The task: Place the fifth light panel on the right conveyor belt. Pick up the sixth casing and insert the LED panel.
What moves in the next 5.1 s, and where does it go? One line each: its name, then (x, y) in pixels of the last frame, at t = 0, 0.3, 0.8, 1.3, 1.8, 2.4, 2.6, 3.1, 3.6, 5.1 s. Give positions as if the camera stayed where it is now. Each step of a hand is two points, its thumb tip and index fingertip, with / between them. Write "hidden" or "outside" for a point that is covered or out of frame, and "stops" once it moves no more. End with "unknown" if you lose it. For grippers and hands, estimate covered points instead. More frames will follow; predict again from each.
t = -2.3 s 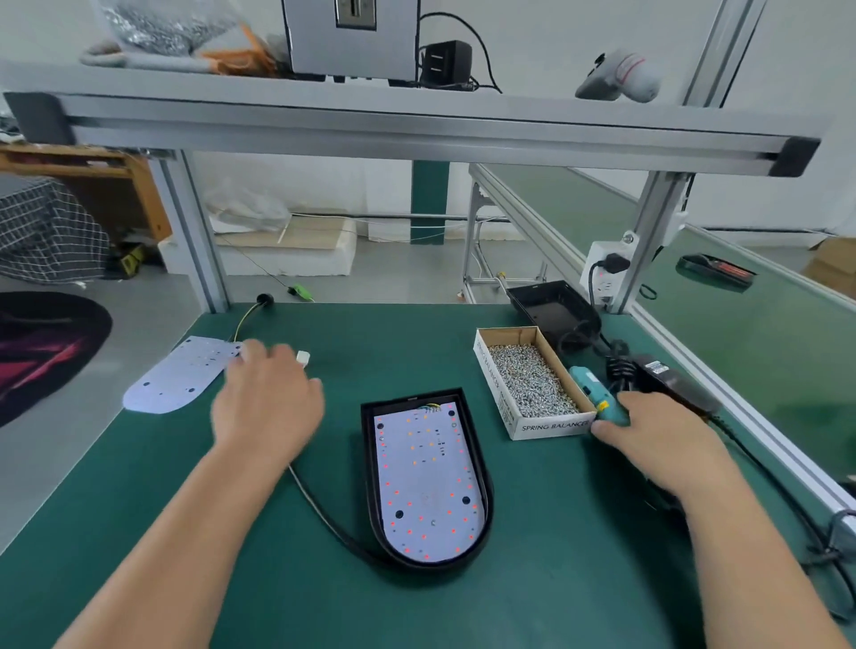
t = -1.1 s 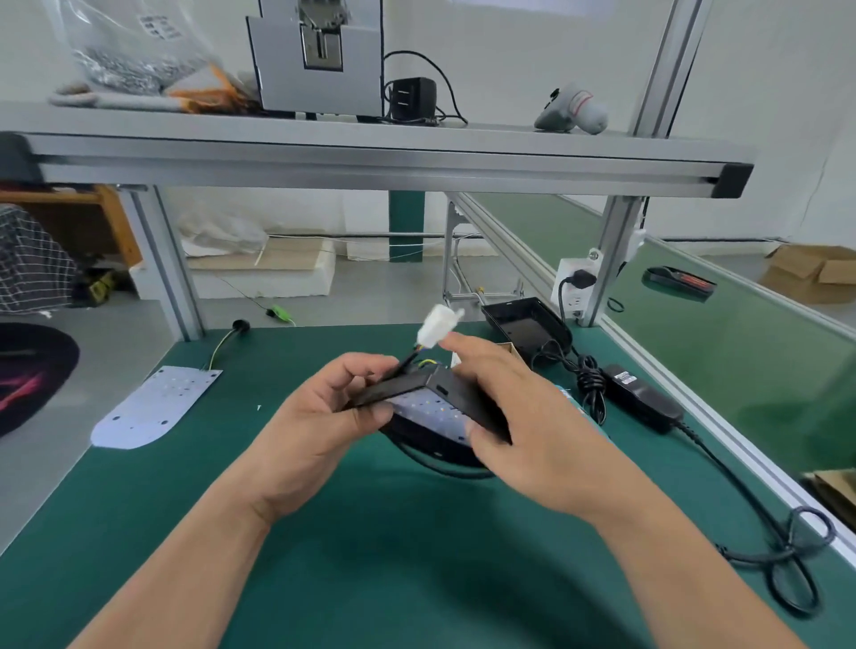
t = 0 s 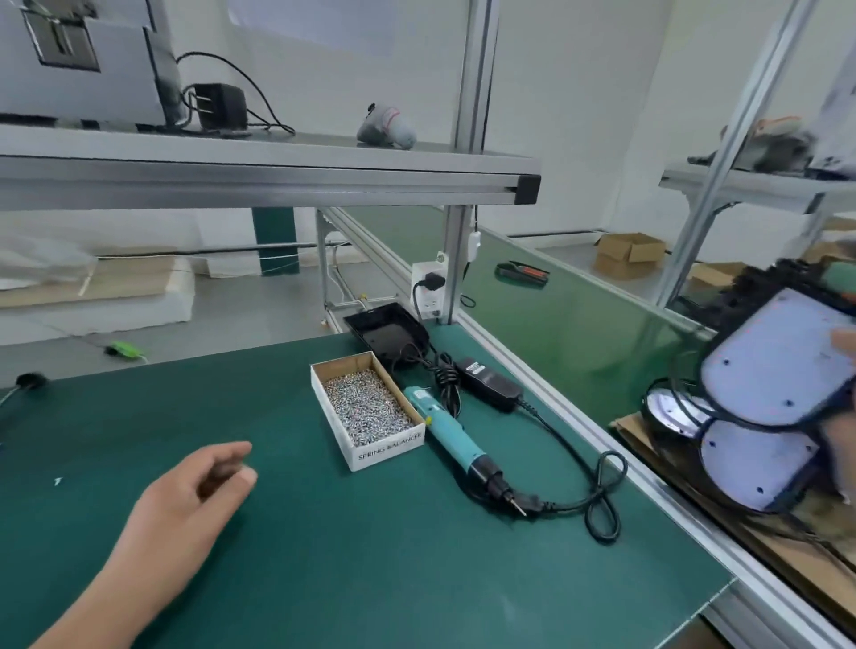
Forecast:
black plastic casing: (388, 333) (388, 333) (388, 333) (388, 333) (369, 323) (265, 325) (178, 472) (81, 569) (88, 595) (88, 595)
white LED board with black cable: outside outside outside outside outside outside outside outside (177, 522) (115, 428)

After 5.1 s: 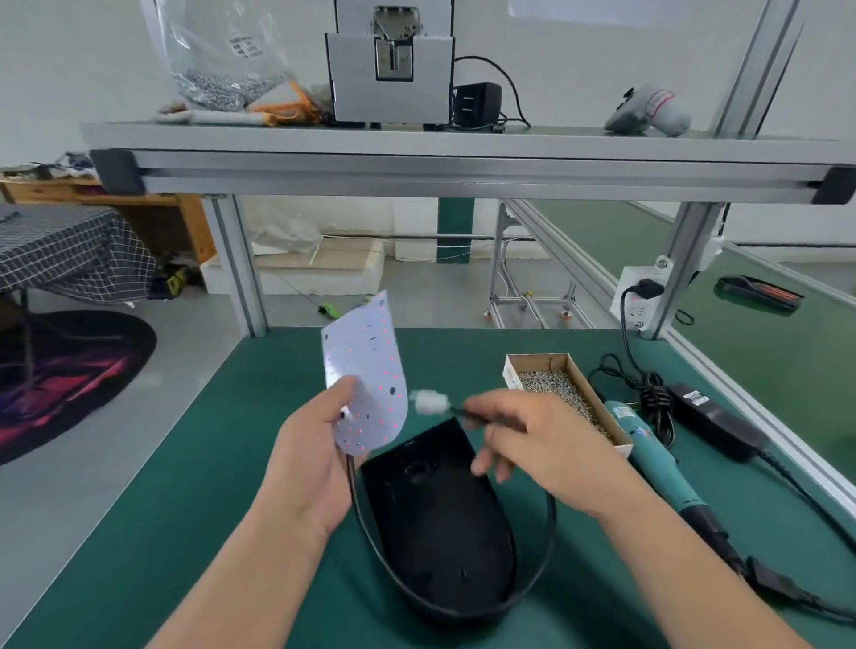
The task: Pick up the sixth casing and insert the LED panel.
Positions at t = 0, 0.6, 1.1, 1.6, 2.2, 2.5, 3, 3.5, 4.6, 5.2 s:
black plastic casing: (439, 519) (458, 538) (457, 523) (458, 519) (465, 517) (479, 511) (486, 497) (498, 451) (425, 408) (447, 438)
white LED board with black cable: (365, 376) (389, 400) (384, 397) (380, 396) (385, 389) (399, 387) (392, 386) (425, 396) (384, 390) (387, 405)
left hand: (361, 386)/(381, 385) (372, 407)/(399, 407) (372, 408)/(408, 409) (380, 407)/(414, 403) (372, 401)/(402, 396) (384, 400)/(412, 398) (379, 398)/(403, 391) (411, 400)/(428, 385) (372, 390)/(406, 384) (357, 391)/(372, 363)
right hand: (495, 432)/(464, 413) (449, 444)/(465, 445) (454, 421)/(474, 444) (454, 427)/(472, 439) (429, 432)/(433, 438) (447, 429)/(438, 448) (461, 423)/(458, 431) (489, 384)/(510, 364) (572, 378)/(565, 387) (587, 378)/(568, 355)

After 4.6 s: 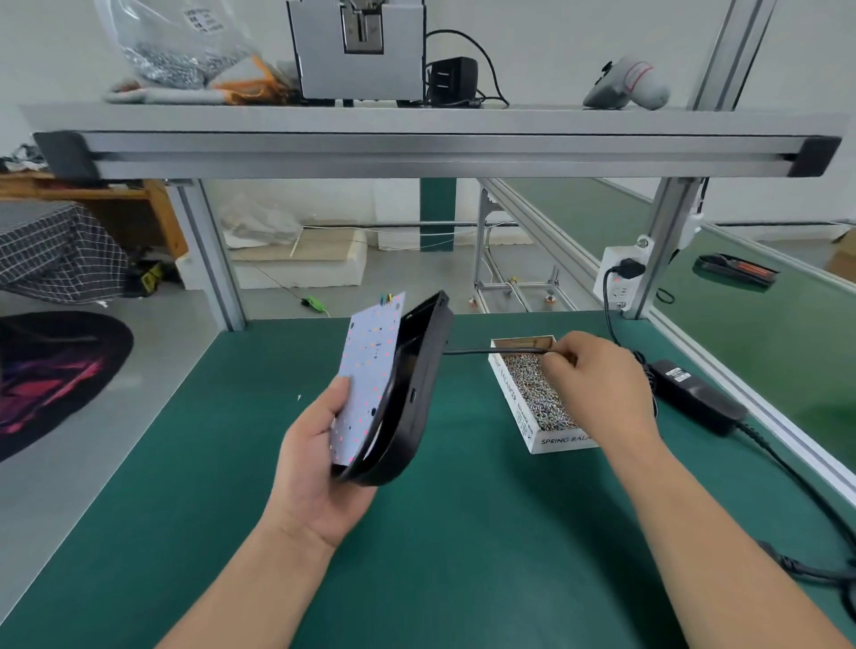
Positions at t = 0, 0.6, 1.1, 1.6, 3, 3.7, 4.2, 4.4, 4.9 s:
black plastic casing: (408, 395) (432, 425) (430, 426) (426, 432) (481, 374) (449, 377) (488, 404) (416, 377) (430, 382)
white LED board with black cable: (366, 379) (370, 394) (334, 366) (351, 362) (419, 406) (414, 405) (433, 408) (341, 341) (364, 367)
left hand: (354, 380)/(388, 372) (338, 381)/(353, 352) (293, 363)/(329, 351) (312, 365)/(346, 347) (409, 424)/(431, 419) (404, 418)/(427, 404) (429, 427)/(448, 407) (334, 372)/(367, 354) (344, 380)/(373, 354)
right hand: (556, 359)/(550, 368) (571, 358)/(552, 336) (562, 363)/(547, 341) (470, 405)/(470, 357) (519, 377)/(536, 343) (509, 378)/(491, 336) (471, 396)/(461, 401) (488, 375)/(501, 385) (492, 371)/(495, 384)

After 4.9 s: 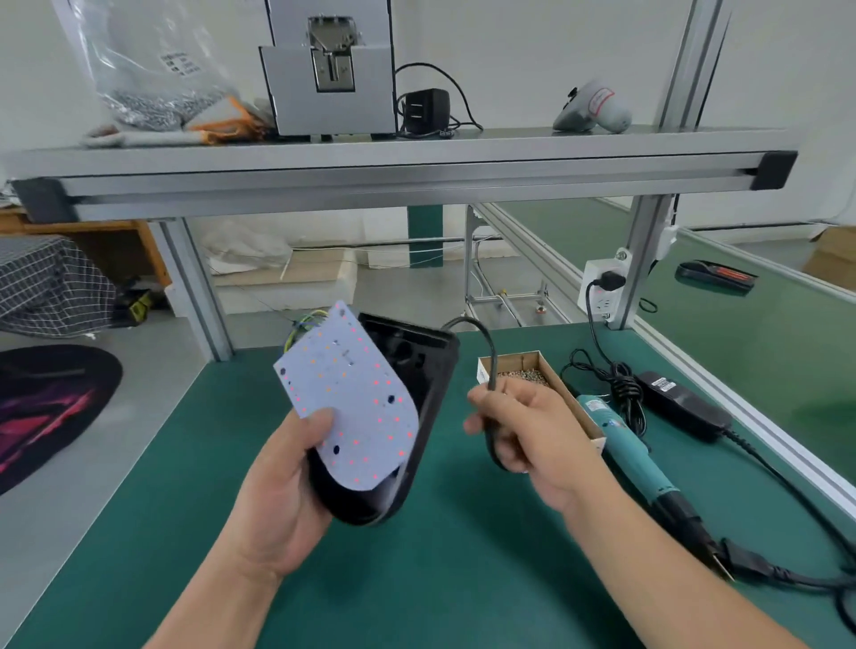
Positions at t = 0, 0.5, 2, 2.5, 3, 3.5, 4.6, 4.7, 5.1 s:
black plastic casing: (415, 408) (475, 450) (428, 410) (440, 418) (435, 412) (438, 417) (441, 415) (440, 415) (448, 417)
white LED board with black cable: (348, 396) (399, 438) (492, 463) (469, 474) (459, 485) (465, 473) hidden hidden hidden
left hand: (328, 411)/(357, 382) (377, 451)/(401, 419) (436, 476)/(440, 438) (405, 431)/(389, 379) (411, 464)/(417, 397) (430, 484)/(426, 383) (459, 479)/(419, 383) stops
right hand: (477, 392)/(480, 406) (478, 370)/(459, 396) (466, 416)/(461, 398) (480, 372)/(475, 344) (466, 366)/(458, 337) (460, 371)/(452, 366) (448, 366)/(453, 344) (447, 365)/(453, 347) (460, 370)/(459, 364)

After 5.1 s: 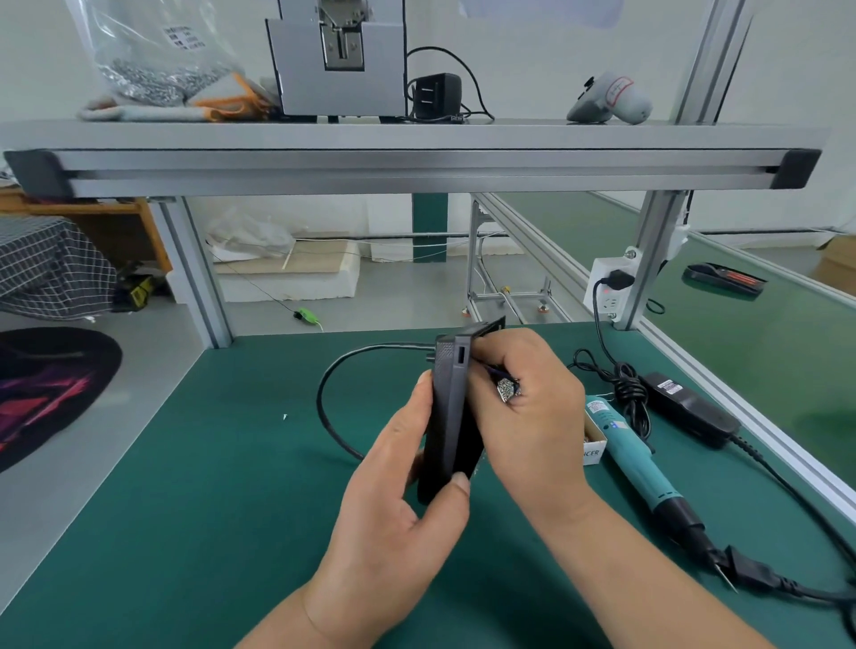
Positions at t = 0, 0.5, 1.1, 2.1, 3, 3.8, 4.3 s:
black plastic casing: (451, 412) (445, 417) (451, 413) (430, 409) (435, 417) (439, 421) (444, 422)
white LED board with black cable: hidden (479, 468) (481, 465) (463, 497) (470, 497) (470, 488) (473, 477)
left hand: (459, 479)/(427, 376) (451, 476)/(419, 374) (456, 475)/(426, 370) (426, 462)/(402, 374) (438, 464)/(410, 379) (441, 467)/(417, 384) (454, 464)/(423, 385)
right hand: (464, 364)/(464, 358) (462, 370)/(442, 356) (463, 359)/(462, 351) (440, 368)/(446, 350) (461, 374)/(459, 370) (457, 365)/(462, 358) (463, 399)/(435, 386)

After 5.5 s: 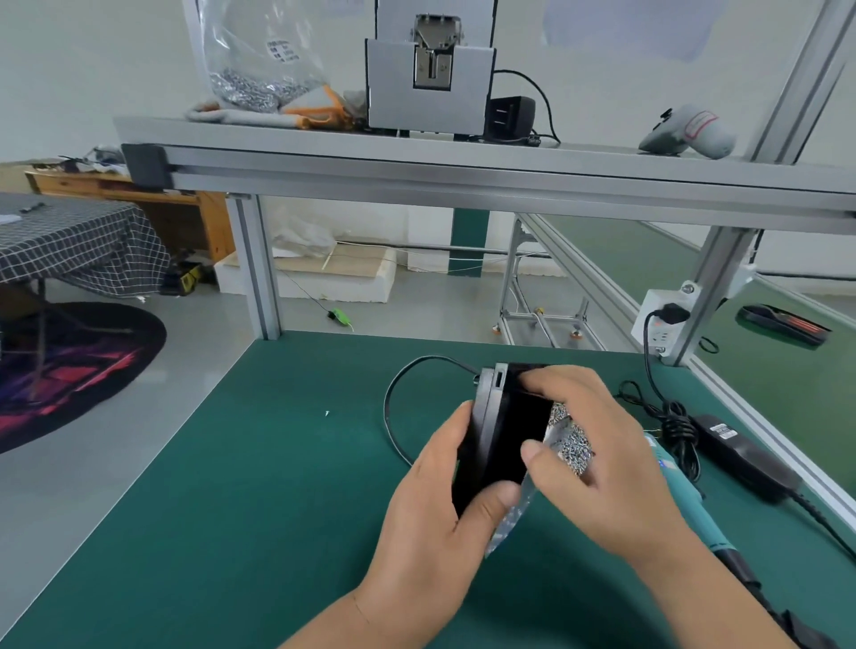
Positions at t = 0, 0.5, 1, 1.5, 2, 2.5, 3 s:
black plastic casing: (502, 435) (527, 459) (550, 494) (497, 487) (451, 475) (443, 451) (433, 442)
white LED board with black cable: (516, 508) (563, 489) (598, 534) (509, 517) (464, 484) (451, 454) (446, 444)
left hand: (518, 482)/(484, 398) (471, 495)/(503, 441) (539, 521)/(538, 468) (484, 455)/(479, 430) (460, 465)/(470, 445) (439, 442)/(424, 413) (416, 413)/(421, 407)
right hand: (532, 440)/(521, 386) (576, 382)/(562, 389) (558, 423)/(550, 393) (578, 392)/(566, 389) (548, 412)/(557, 421) (492, 462)/(509, 454) (489, 449)/(499, 446)

